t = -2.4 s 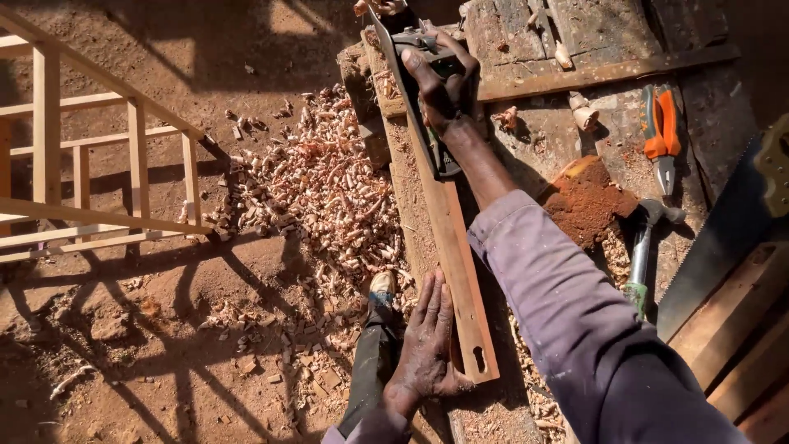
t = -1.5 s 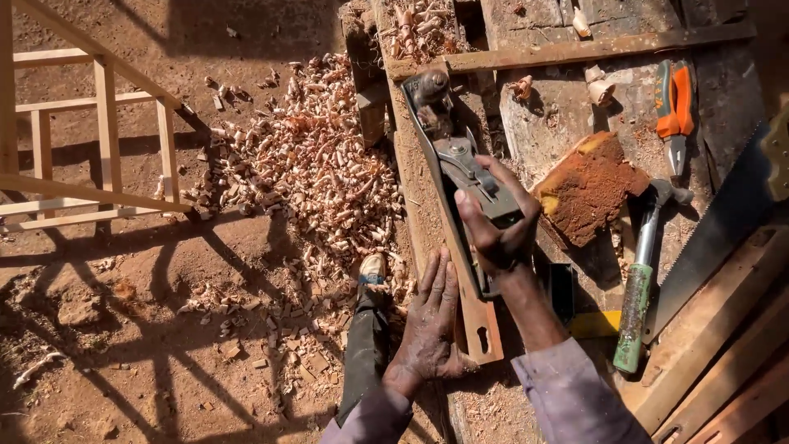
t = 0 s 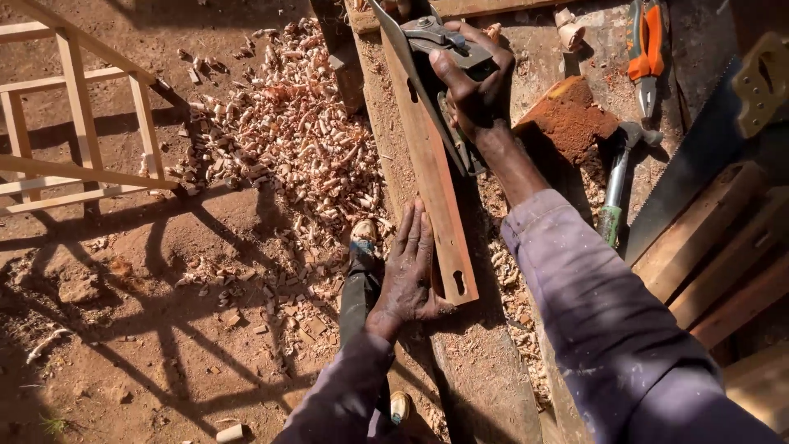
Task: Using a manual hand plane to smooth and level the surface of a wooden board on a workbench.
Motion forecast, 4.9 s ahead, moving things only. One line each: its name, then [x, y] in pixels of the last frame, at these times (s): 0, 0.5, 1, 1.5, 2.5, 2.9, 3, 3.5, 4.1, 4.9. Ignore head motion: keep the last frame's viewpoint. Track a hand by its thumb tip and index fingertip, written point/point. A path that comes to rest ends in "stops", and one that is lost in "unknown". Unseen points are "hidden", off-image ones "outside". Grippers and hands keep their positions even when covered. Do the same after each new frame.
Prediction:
metal hand plane: [432, 68] [426, 24] [482, 361] [422, 120] [476, 268] [407, 9] outside [477, 256] [561, 181] [565, 187]
reddish wooden board with mortise slots: [432, 170] [439, 173] [434, 185] [430, 162] [432, 163] [435, 170] [438, 154] [429, 175] [433, 167] [429, 177]
left hand: [464, 310]/[434, 222] [477, 308]/[436, 216] [458, 303]/[436, 231] [451, 301]/[429, 215] [454, 311]/[428, 221] [460, 290]/[430, 211] [460, 295]/[433, 212] [453, 323]/[427, 229] [470, 249]/[424, 207] [460, 240]/[411, 196]
right hand: [443, 54]/[448, 31] [438, 38]/[443, 15] [479, 399]/[494, 353] [425, 131]/[436, 97] [484, 304]/[497, 265] outside outside [494, 270]/[509, 228] [553, 183]/[575, 159] [566, 190]/[583, 166]

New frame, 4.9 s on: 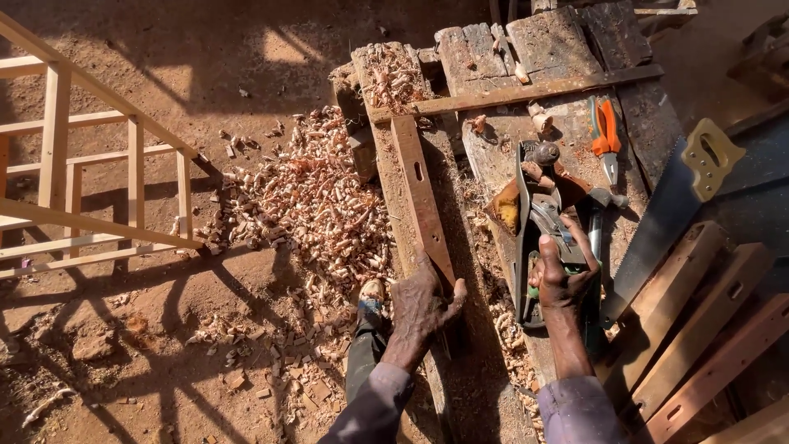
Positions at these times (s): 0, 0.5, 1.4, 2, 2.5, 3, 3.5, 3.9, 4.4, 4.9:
metal hand plane: [544, 234] [544, 230] [474, 310] [415, 139] [468, 331] [428, 159] [450, 277] [449, 283] [424, 159] [468, 312]
left hand: [458, 283]/[413, 245] [471, 289]/[417, 242] [446, 300]/[438, 264] [431, 280]/[442, 257] [442, 302]/[443, 268] [454, 305]/[445, 255] [454, 329]/[440, 265] [455, 340]/[441, 266] [441, 349]/[440, 263] [457, 331]/[441, 265]
right hand: [544, 237]/[557, 217] [543, 235]/[558, 215] [487, 336]/[499, 301] [424, 137]/[427, 121] [467, 363]/[484, 322] [434, 153]/[442, 134] [454, 301]/[466, 267] [453, 310]/[462, 275] [428, 164]/[435, 145] [474, 336]/[482, 302]

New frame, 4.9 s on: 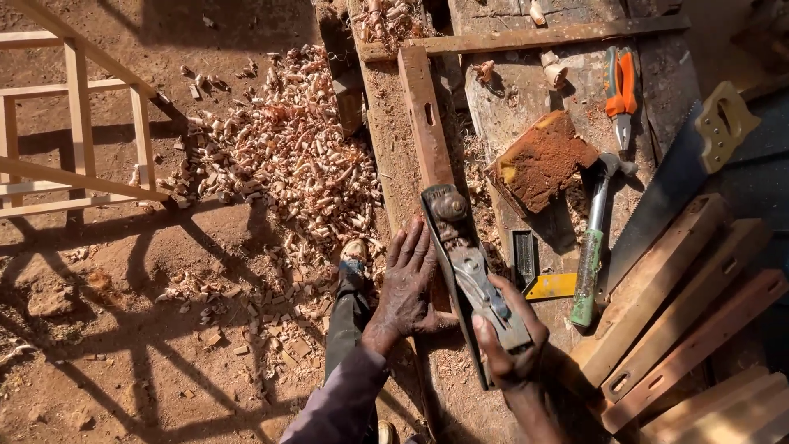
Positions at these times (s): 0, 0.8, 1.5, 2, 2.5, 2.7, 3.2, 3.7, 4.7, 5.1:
metal hand plane: [471, 286] [497, 376] [428, 56] [488, 354] [422, 40] [441, 130] [475, 278] [409, 31] [416, 14] [443, 220]
left hand: [451, 301]/[439, 233] [456, 326]/[436, 234] [438, 283]/[441, 231] [428, 277]/[434, 234] [458, 314]/[440, 228] [450, 309]/[434, 236] [452, 326]/[437, 234] [445, 322]/[437, 231] [451, 313]/[439, 229] [459, 317]/[436, 232]
right hand: [476, 312]/[486, 276] [501, 417]/[516, 373] [435, 50]/[443, 32] [505, 388]/[509, 354] [428, 24]/[443, 3] [443, 137]/[456, 112] [478, 312]/[489, 273] [418, 9]/outside [412, 7]/outside [447, 256]/[460, 216]

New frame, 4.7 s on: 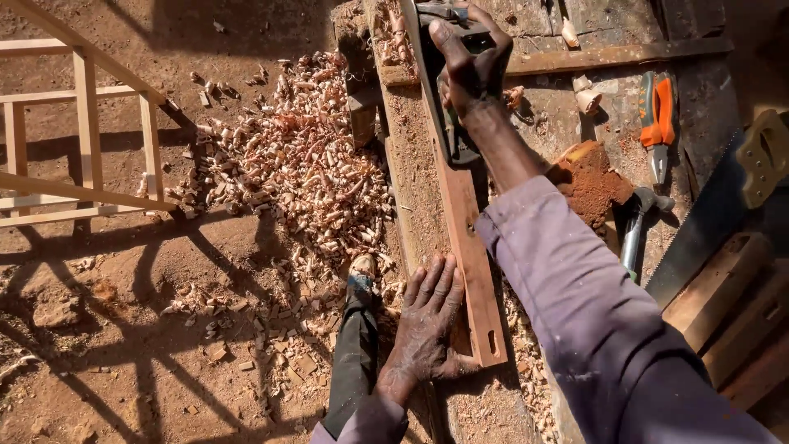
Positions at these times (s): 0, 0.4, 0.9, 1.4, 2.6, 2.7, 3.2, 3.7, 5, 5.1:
metal hand plane: [446, 55] [474, 279] [461, 239] [460, 200] [476, 261] [490, 378] [449, 136] [471, 264] [516, 434] [513, 405]
reddish wooden board with mortise slots: [462, 217] [462, 228] [458, 225] [456, 233] [461, 230] [461, 235] [463, 228] [457, 225] [464, 233] [461, 225]
left hand: [480, 378]/[465, 280] [484, 373]/[461, 282] [477, 381]/[461, 282] [467, 394]/[461, 290] [482, 380]/[463, 283] [474, 385]/[468, 301] [464, 373]/[462, 281] [471, 378]/[457, 285] [465, 393]/[457, 293] [468, 391]/[458, 288]
right hand: [443, 49]/[457, 23] [478, 319]/[492, 274] [478, 263]/[486, 226] [468, 220]/[474, 180] [477, 292]/[491, 248] [487, 342]/[503, 295] [453, 130]/[463, 103] [479, 298]/[492, 251] outside/[531, 436] outside/[531, 402]

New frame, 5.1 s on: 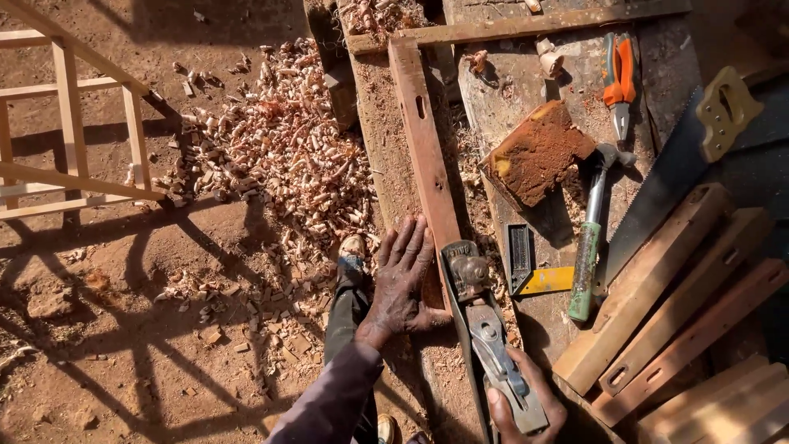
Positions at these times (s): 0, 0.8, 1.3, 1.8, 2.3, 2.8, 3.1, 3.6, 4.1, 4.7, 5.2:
metal hand plane: [488, 345] [473, 312] [429, 82] [452, 250] [428, 104] [435, 184] [470, 373] [399, 45] [420, 212] [399, 94] [423, 188]
left hand: [442, 328]/[432, 237] [445, 329]/[431, 238] [437, 306]/[430, 226] [443, 327]/[432, 236] [441, 311]/[430, 227] [443, 319]/[427, 233] [441, 315]/[427, 236] [430, 306]/[424, 224] [449, 309]/[424, 231] [427, 308]/[423, 225] [441, 323]/[426, 235]
right hand: [497, 383]/[505, 343] [476, 347]/[490, 305] [437, 68]/[446, 45] [457, 275]/[469, 237] [435, 102]/[436, 82] [439, 197]/[451, 163] [476, 404]/[486, 369] [397, 18]/[415, 1] [419, 242]/[436, 204] [406, 101]/[414, 79] [423, 213]/[441, 177]

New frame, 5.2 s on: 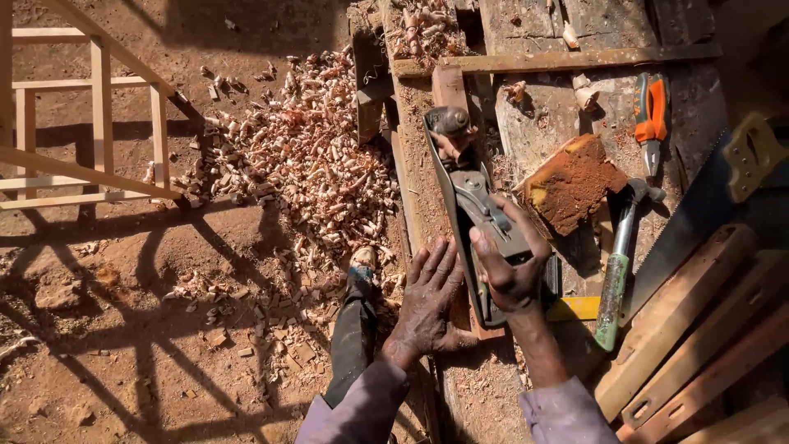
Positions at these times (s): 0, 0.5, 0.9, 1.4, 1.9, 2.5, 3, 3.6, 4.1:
metal hand plane: [475, 212] [478, 209] [445, 28] [506, 358] [451, 7] [519, 391] [475, 47] [515, 323] [458, 35]
left hand: [479, 345]/[467, 256] [478, 335]/[467, 250] [472, 322]/[467, 244] [470, 350]/[461, 255] [461, 289]/[465, 249] [475, 346]/[461, 255] [482, 330]/[468, 245] [479, 346]/[466, 254] [479, 331]/[465, 248]
right hand: [475, 237]/[491, 202] [486, 236]/[496, 203] [443, 3]/outside [507, 397]/[522, 357] outside [525, 431]/[537, 390] [476, 38]/[486, 21] [516, 349]/[530, 312] [469, 28]/[480, 13]

